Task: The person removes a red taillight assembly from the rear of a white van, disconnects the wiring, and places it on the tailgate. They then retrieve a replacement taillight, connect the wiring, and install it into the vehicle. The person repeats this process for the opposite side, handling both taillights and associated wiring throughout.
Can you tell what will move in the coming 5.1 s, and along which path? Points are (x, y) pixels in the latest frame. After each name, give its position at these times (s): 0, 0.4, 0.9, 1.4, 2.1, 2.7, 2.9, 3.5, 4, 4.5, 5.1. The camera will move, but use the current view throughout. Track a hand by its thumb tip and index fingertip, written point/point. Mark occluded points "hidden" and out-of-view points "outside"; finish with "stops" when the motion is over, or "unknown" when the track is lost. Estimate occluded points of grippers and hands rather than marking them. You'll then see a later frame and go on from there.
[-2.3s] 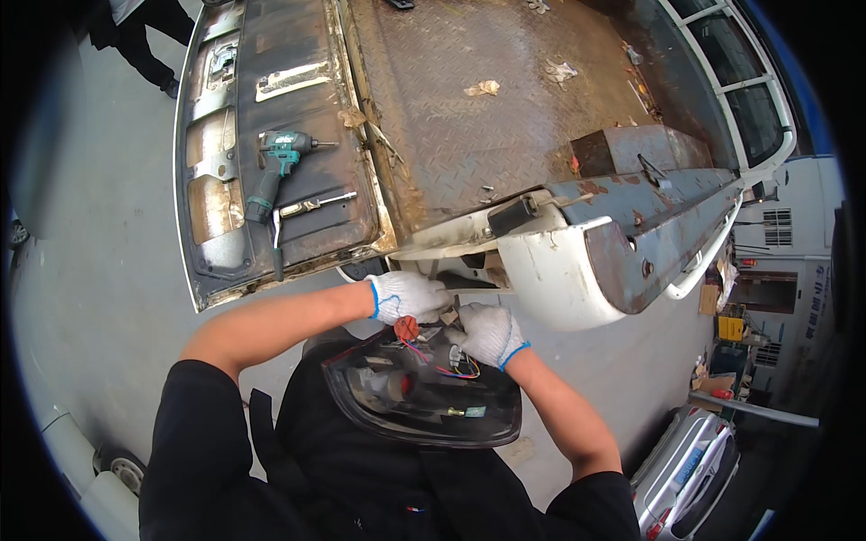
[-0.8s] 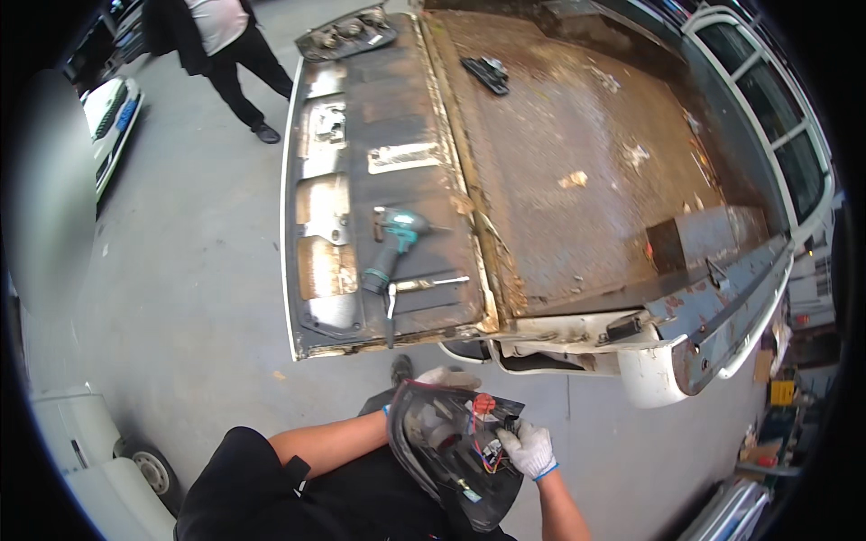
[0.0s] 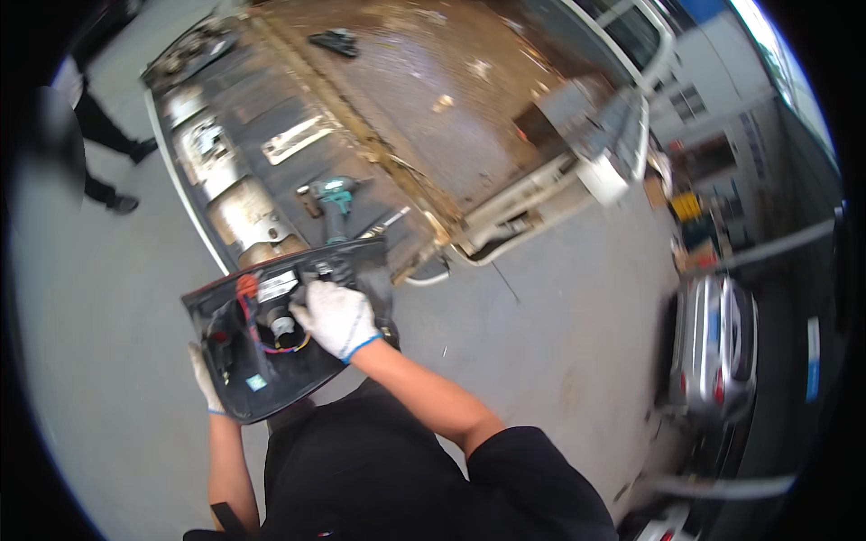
black-backed taillight with colored wires: (281, 329) (248, 307) (232, 298) (215, 233) (242, 212) (247, 206) stops
small metal clip: hidden hidden hidden hidden hidden hidden hidden (472, 216) hidden hidden (540, 324)
left hand: (194, 343)/(220, 323) (197, 341)/(211, 331) (202, 334)/(223, 329) (210, 297)/(220, 287) (218, 267)/(228, 266) (293, 390)/(288, 388) (366, 381)/(359, 383) (465, 292)/(458, 295) (461, 301)/(459, 298) (468, 281)/(459, 286) (540, 326)/(536, 328)
right hand: (296, 305)/(314, 297) (254, 286)/(275, 278) (248, 264)/(269, 253) (276, 234)/(289, 213) (396, 482)/(397, 482) (441, 465)/(438, 463) (453, 420)/(451, 417) (481, 273)/(481, 273) (443, 213)/(442, 208) (464, 271)/(457, 273) (539, 321)/(533, 317)

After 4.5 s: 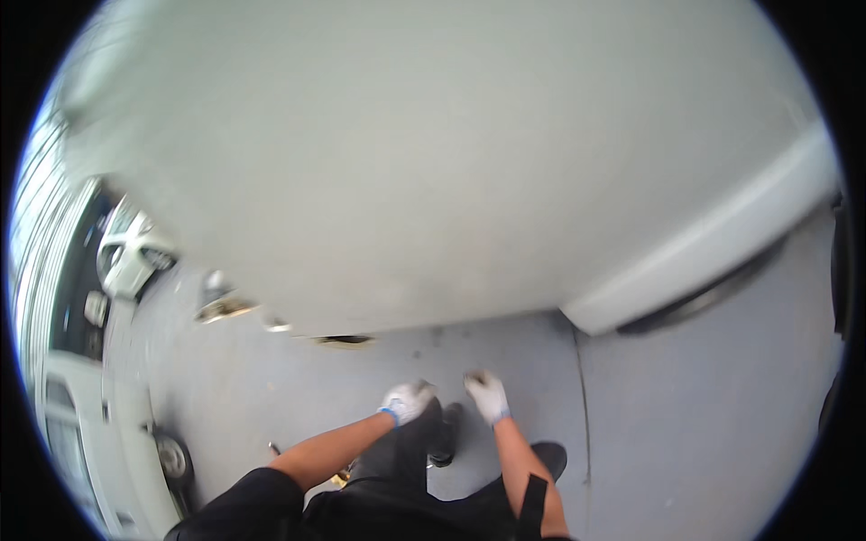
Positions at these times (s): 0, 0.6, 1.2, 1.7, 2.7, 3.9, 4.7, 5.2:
small metal clip: hidden (260, 458) (133, 314) (202, 221) hidden hidden (237, 189) (237, 192)
left hand: (433, 389)/(429, 388) (259, 459)/(278, 468) (137, 322)/(143, 324) (166, 266)/(170, 274) (245, 181)/(263, 163) (246, 192)/(263, 186) stops
right hand: (467, 380)/(467, 378) (266, 457)/(287, 455) (139, 316)/(148, 318) (203, 223)/(210, 228) (242, 206)/(246, 211) (243, 201)/(246, 207) stops

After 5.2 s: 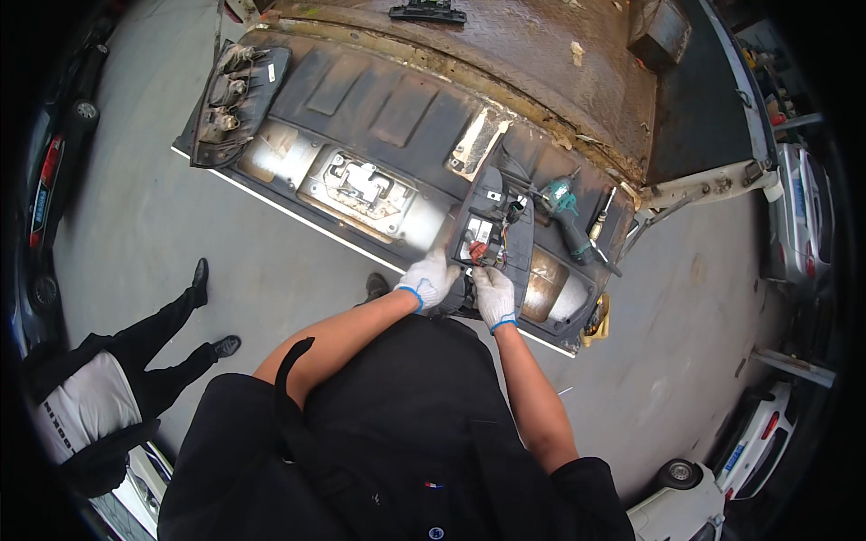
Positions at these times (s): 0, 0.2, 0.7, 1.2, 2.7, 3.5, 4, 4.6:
dusty red taillight: (238, 104) (238, 104) (238, 104) (238, 104) (238, 104) (235, 91) (173, 115) (302, 426)
left hand: (456, 269)/(439, 250) (455, 268)/(440, 253) (456, 269)/(440, 252) (453, 273)/(435, 243) (428, 284)/(429, 272) (223, 159)/(224, 156) (152, 171)/(169, 164) (308, 363)/(359, 341)
right hand: (475, 268)/(472, 277) (476, 274)/(471, 276) (477, 272)/(474, 280) (469, 267)/(471, 273) (488, 275)/(493, 269) (241, 130)/(265, 113) (177, 134)/(198, 122) (371, 444)/(361, 434)

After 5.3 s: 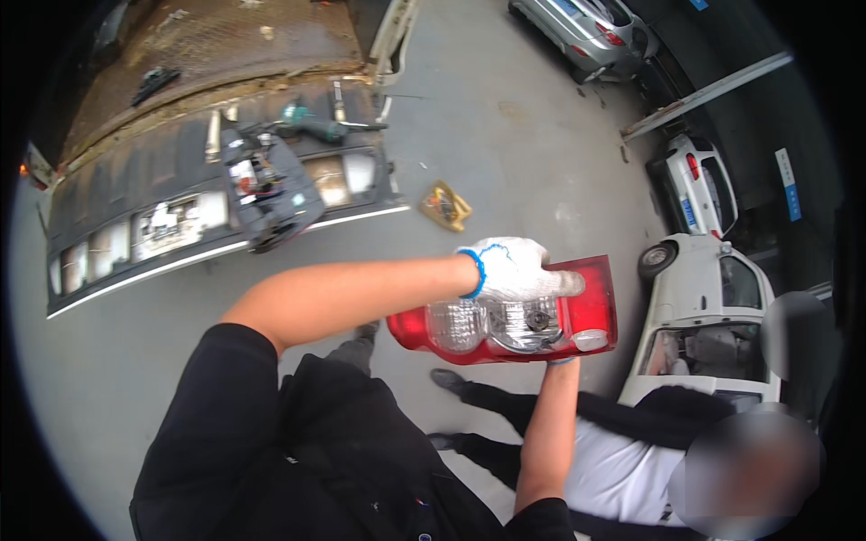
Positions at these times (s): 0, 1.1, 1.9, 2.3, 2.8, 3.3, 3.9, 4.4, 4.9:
dusty red taillight: (503, 314) (495, 129) (446, 71) (442, 62) (430, 63) (431, 62) (428, 69) stops
green wiring harness connector: hidden hidden (377, 61) (385, 65) (388, 73) (391, 67) stops
left hand: (581, 286)/(533, 276) (489, 129)/(474, 134) (424, 78)/(426, 81) (421, 69)/(426, 72) (413, 71)/(416, 80) (410, 68)/(410, 76) (408, 63)/(405, 80) stops
right hand: (564, 283)/(549, 277) (474, 111)/(474, 119) (376, 66)/(373, 65) (379, 59)/(371, 66) (388, 70)/(380, 77) (389, 60)/(380, 68) stops

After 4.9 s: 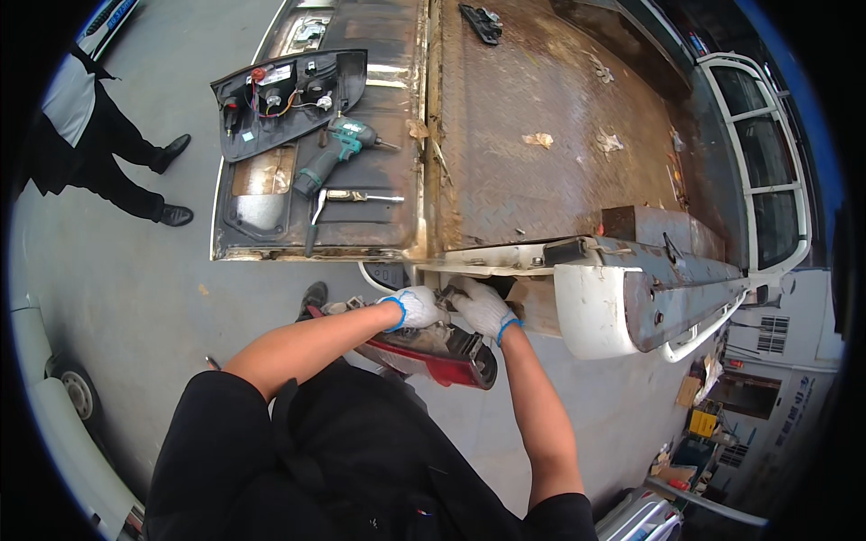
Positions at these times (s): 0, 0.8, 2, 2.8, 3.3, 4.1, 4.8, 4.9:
dusty red taillight: (413, 346) (419, 344) (417, 337) (409, 358) (271, 357) (187, 198) (206, 71) (221, 60)
left hand: (452, 321)/(426, 316) (448, 317)/(427, 313) (444, 319)/(426, 320) (433, 335)/(420, 339) (268, 315)/(283, 316) (129, 176)/(146, 173) (141, 67)/(146, 65) (159, 54)/(165, 57)
right hand: (455, 294)/(452, 286) (452, 296)/(445, 293) (446, 290)/(457, 298) (450, 284)/(454, 298) (435, 317)/(431, 344) (189, 212)/(204, 207) (266, 31)/(260, 34) (277, 20)/(277, 21)

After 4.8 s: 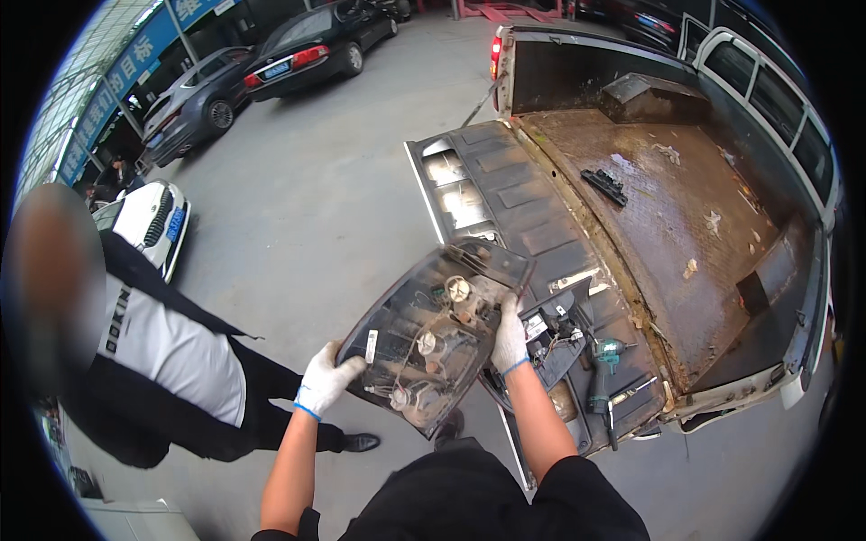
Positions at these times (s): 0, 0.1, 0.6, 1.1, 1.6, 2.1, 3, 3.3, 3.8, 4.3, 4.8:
black-backed taillight with colored wires: (548, 345) (548, 345) (548, 345) (544, 369) (541, 365) (538, 360) (534, 352) (538, 364) (530, 356) (542, 343) (542, 343)
dusty red taillight: (430, 335) (430, 315) (470, 257) (489, 255) (491, 260) (489, 257) (488, 250) stops
left hand: (361, 358)/(350, 346) (365, 332)/(361, 328) (424, 251)/(418, 255) (447, 244)/(443, 248) (437, 237)/(444, 249) (434, 230)/(435, 239) (446, 282)/(451, 274) (470, 315)/(475, 307) (488, 351)/(492, 332) (508, 344)/(525, 332) (525, 345)/(514, 358)
right hand: (510, 291)/(490, 289) (498, 269)/(487, 266) (579, 278)/(577, 281) (564, 417)/(559, 419) (588, 388)/(582, 393) (572, 367)/(572, 370) (571, 348)/(572, 347) (559, 384)/(569, 388) (564, 348)/(565, 358) (516, 355)/(530, 347) (523, 363)/(533, 351)

